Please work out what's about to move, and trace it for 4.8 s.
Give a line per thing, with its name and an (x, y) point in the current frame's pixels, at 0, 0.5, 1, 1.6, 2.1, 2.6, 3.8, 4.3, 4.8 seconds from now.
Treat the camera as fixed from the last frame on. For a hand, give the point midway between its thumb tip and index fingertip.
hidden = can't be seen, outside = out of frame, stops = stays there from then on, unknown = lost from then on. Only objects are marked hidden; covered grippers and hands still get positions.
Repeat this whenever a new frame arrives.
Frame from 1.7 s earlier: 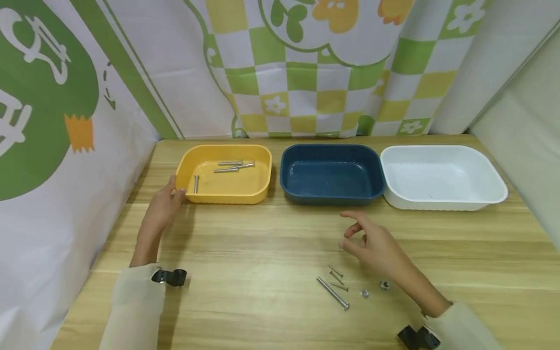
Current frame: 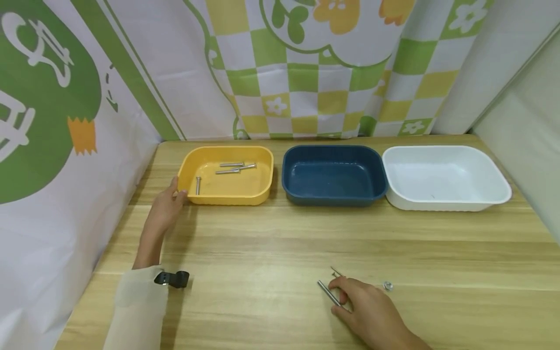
long silver bolt: (332, 296) (329, 295) (323, 281) (300, 231) (280, 193) (252, 182) (242, 173) stops
right hand: (333, 297) (331, 296) (327, 278) (302, 231) (282, 193) (256, 181) (255, 185) (276, 194) (298, 196)

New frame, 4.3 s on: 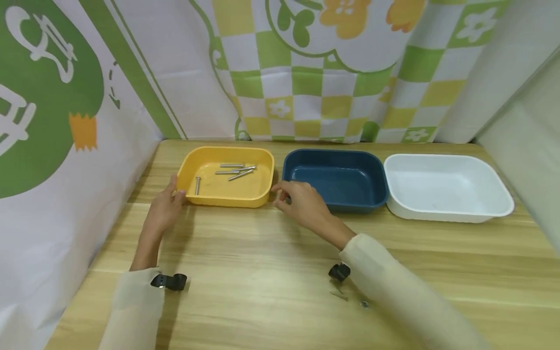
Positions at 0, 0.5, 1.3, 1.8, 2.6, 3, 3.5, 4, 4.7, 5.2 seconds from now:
left hand: (184, 180) (181, 182) (254, 175) (284, 180) (292, 181) stops
right hand: (277, 197) (298, 201) (346, 221) (364, 237) (385, 252) (375, 263) (356, 272) (338, 272) (334, 280) (335, 282)

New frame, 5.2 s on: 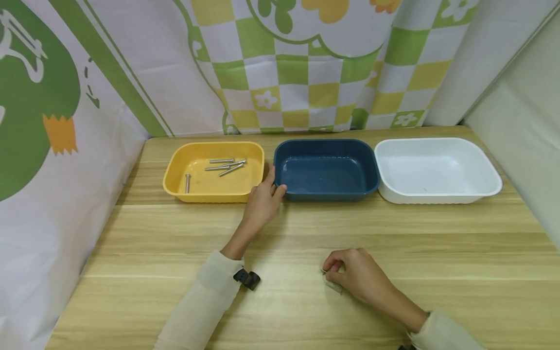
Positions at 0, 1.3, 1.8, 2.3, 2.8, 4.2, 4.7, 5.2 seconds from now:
small thin screw: (326, 269) (331, 186) (325, 180) hidden hidden hidden hidden hidden
right hand: (329, 272) (333, 188) (328, 181) (328, 183) (332, 187) (354, 231) (365, 247) (365, 259)

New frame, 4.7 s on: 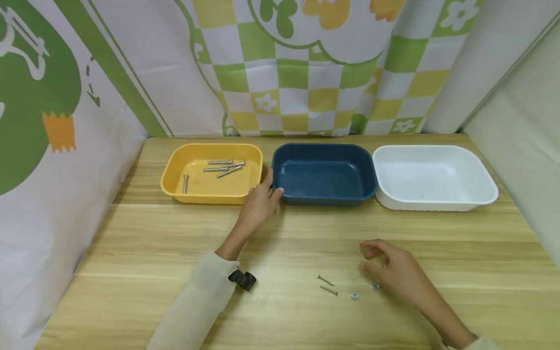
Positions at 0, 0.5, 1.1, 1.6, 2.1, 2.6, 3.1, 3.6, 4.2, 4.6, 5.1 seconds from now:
small thin screw: (326, 281) (326, 281) (326, 281) (326, 281) (324, 279) (324, 277) (323, 279) (323, 269) (320, 208) (326, 187) hidden
right hand: (362, 252) (361, 264) (340, 272) (328, 278) (326, 278) (330, 277) (330, 277) (331, 267) (326, 210) (329, 187) (330, 184)

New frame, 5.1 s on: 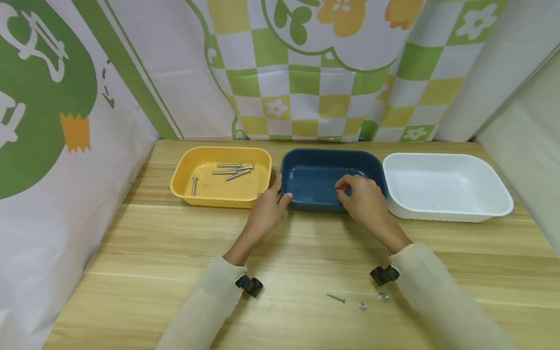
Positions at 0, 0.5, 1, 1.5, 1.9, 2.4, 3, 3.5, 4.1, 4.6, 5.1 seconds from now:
small thin screw: (336, 297) (336, 297) (336, 297) (336, 297) (336, 297) (336, 297) (336, 297) (336, 297) (336, 299) (344, 260) (350, 208)
right hand: (340, 190) (339, 193) (337, 206) (341, 234) (346, 256) (356, 274) (344, 289) (338, 300) (340, 297) (349, 261) (351, 209)

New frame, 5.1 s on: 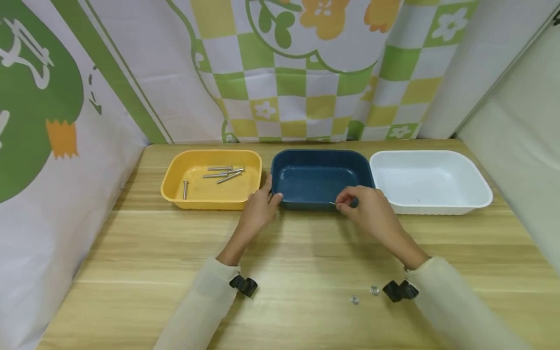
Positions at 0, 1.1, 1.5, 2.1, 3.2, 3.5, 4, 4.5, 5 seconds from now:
small thin screw: (336, 204) (315, 191) (315, 191) hidden hidden hidden hidden hidden hidden
left hand: (279, 183) (279, 184) (271, 195) (293, 235) (332, 274) (342, 283) (355, 294) (359, 296) (361, 296)
right hand: (339, 207) (350, 185) (388, 181) (442, 178) (501, 186) (496, 188) (490, 190) stops

